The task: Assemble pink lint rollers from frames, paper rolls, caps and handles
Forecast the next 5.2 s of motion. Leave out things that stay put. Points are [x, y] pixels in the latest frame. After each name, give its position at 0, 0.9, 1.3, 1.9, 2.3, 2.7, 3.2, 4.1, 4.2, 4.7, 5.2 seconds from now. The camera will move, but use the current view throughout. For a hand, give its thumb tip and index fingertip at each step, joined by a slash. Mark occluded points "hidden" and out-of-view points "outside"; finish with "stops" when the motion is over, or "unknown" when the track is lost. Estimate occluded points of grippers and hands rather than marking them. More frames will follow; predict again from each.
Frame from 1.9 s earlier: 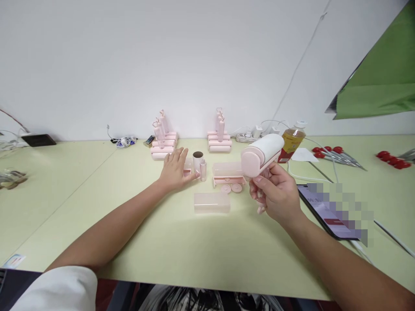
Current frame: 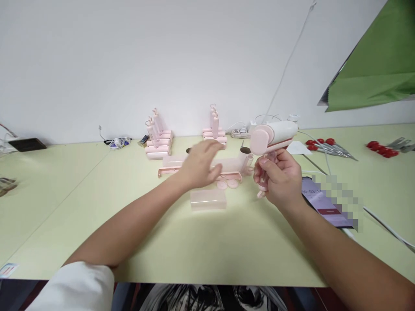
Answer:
white paper roll: [280, 132] hidden hidden hidden hidden [239, 153] [223, 171] [219, 202] [219, 204] [222, 201] [214, 191]
pink roller frame: [271, 144] [280, 141] [271, 148] [270, 149] [270, 148] [246, 163] [231, 178] [230, 209] [231, 212] [237, 211] [235, 209]
translucent pink handle with loop: [264, 178] [268, 172] [258, 175] [255, 173] [257, 173] hidden hidden [243, 239] [243, 247] [246, 249] [261, 225]
translucent pink roller cover: [208, 200] [208, 200] [208, 200] [208, 200] [208, 200] [216, 199] [200, 187] [196, 184] stops
left hand: [218, 165]/[222, 143] [238, 177]/[230, 154] [236, 186]/[230, 156] [246, 175]/[232, 150] [247, 171]/[231, 150] [221, 184]/[218, 180] [204, 194]/[206, 181] [226, 219]/[227, 195] [227, 220]/[229, 198] [230, 212]/[229, 193] [220, 204]/[215, 179]
right hand: [258, 159]/[267, 160] [263, 153]/[266, 153] [256, 158]/[259, 160] [255, 157]/[256, 157] [255, 156]/[256, 157] [241, 171]/[244, 174] [232, 185]/[239, 189] [230, 198]/[228, 190] [233, 204]/[231, 193] [235, 204]/[237, 191] [233, 195]/[233, 194]

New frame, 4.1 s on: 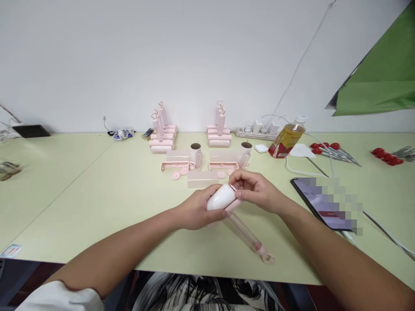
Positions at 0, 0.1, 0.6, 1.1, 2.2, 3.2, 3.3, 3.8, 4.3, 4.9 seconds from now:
white paper roll: [221, 198] [222, 199] [225, 197] [216, 187] [216, 189] [205, 174] [205, 174] [218, 181] [233, 173] [226, 174]
translucent pink handle with loop: [247, 233] [246, 240] [248, 243] [256, 211] stops
round pink end cap: hidden hidden hidden [232, 180] [236, 188] [218, 197] [216, 199] stops
left hand: [228, 214]/[230, 191] [229, 216]/[232, 195] [233, 208]/[232, 190] [222, 200]/[218, 176] [215, 199]/[212, 183] [205, 176]/[200, 172] [205, 176]/[200, 172] [210, 188]/[209, 180] [197, 206]/[207, 204] [210, 193]/[212, 179]
right hand: [234, 194]/[232, 187] [236, 200]/[234, 190] [238, 200]/[241, 188] [235, 192]/[235, 191] [233, 187]/[225, 180] [224, 200]/[217, 205] [223, 200]/[220, 207] [232, 178]/[229, 168] [234, 173]/[235, 158] [225, 174]/[226, 160]

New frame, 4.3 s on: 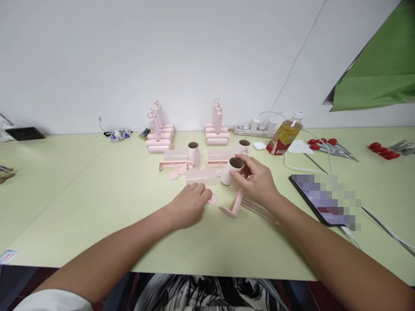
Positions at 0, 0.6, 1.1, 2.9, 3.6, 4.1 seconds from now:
pink roller frame: [236, 204] [236, 204] [236, 204] [220, 205] [211, 190] [210, 189]
translucent pink handle with loop: [259, 210] [259, 210] [259, 210] hidden [209, 238] [206, 230]
left hand: [197, 205]/[207, 203] [209, 192]/[211, 177] [210, 198]/[211, 192] [217, 210]/[219, 211] [202, 188]/[204, 188] [198, 189]/[205, 186]
right hand: [233, 171]/[233, 156] [224, 173]/[225, 159] [224, 174]/[224, 161] unknown

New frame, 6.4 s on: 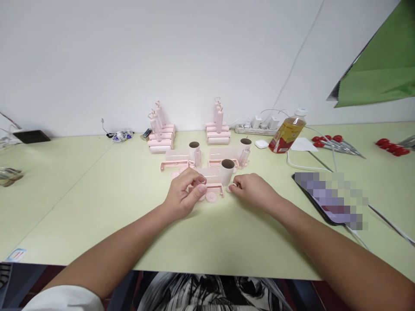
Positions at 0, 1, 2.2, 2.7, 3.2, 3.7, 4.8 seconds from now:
white paper roll: [226, 172] [226, 172] [226, 172] [226, 172] [226, 172] [232, 170] [220, 206]
translucent pink handle with loop: [231, 187] [238, 174] [228, 177] stops
round pink end cap: [211, 197] [211, 197] [211, 197] [211, 197] [211, 197] hidden [206, 187]
left hand: [204, 185]/[204, 186] [209, 189]/[209, 182] [190, 170]/[191, 173] [190, 170]/[191, 174] [192, 171]/[193, 176] [210, 202]/[209, 200] [207, 193]/[212, 183]
right hand: [231, 186]/[241, 194] [242, 171]/[245, 168] [246, 167]/[243, 166] [242, 170]/[232, 158] [239, 171]/[229, 162] [237, 172]/[237, 171] [218, 214]/[221, 189]

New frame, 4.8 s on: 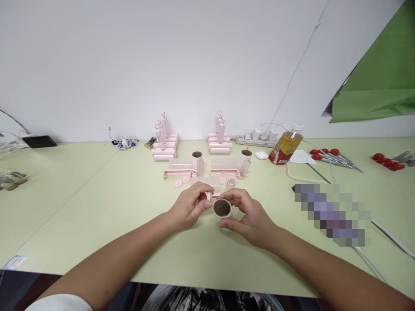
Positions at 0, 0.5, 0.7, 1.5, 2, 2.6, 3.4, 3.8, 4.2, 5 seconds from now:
white paper roll: [223, 214] [224, 217] [225, 212] [230, 213] [237, 208] [235, 201] [230, 194] [227, 194] [229, 195] [235, 191]
round pink end cap: [209, 196] [215, 204] [215, 202] [223, 196] [234, 187] hidden hidden hidden hidden hidden
round pink end cap: [202, 205] [202, 205] [202, 205] [202, 205] [204, 208] [204, 188] [207, 188] [204, 184] [207, 187] [212, 186]
left hand: [209, 202]/[214, 192] [214, 211]/[211, 203] [213, 210]/[213, 202] [208, 215]/[221, 195] [197, 216]/[199, 218] [205, 187]/[210, 184] [207, 191]/[202, 193] [204, 189]/[198, 193] [207, 195]/[205, 182] [215, 209]/[214, 178]
right hand: [220, 223]/[223, 198] [212, 225]/[209, 204] [213, 222]/[211, 203] [221, 214]/[218, 201] [230, 203]/[231, 184] [236, 193]/[234, 178] [235, 194]/[234, 188] [232, 197]/[225, 186] [233, 195]/[225, 186] [241, 189]/[237, 182]

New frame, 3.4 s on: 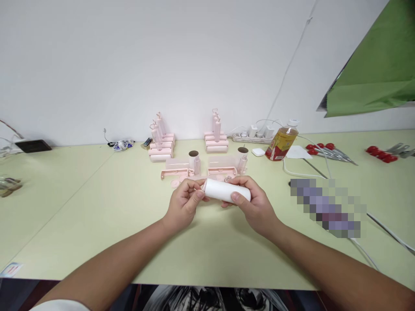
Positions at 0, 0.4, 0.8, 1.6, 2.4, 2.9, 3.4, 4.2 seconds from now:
white paper roll: [227, 192] [224, 193] [226, 193] [231, 189] [209, 209] [186, 184] [200, 198] [206, 206]
pink roller frame: [207, 196] [207, 196] [207, 196] [207, 196] [206, 197] [206, 198] [210, 229] [214, 225]
round pink end cap: hidden hidden hidden hidden [218, 209] [188, 172] hidden hidden
round pink end cap: [204, 187] [201, 183] [204, 186] [209, 184] hidden hidden [195, 219] [197, 225]
left hand: [204, 190]/[199, 193] [200, 188]/[196, 192] [203, 195]/[201, 181] [213, 207]/[211, 177] [224, 217]/[218, 204] [189, 173]/[191, 183] [207, 185]/[205, 180] [213, 192]/[214, 189]
right hand: [231, 192]/[231, 186] [228, 195]/[222, 184] [230, 193]/[222, 184] [237, 187]/[234, 180] [217, 221]/[211, 187] [227, 212]/[219, 206] [229, 214]/[229, 218] [219, 202]/[221, 201]

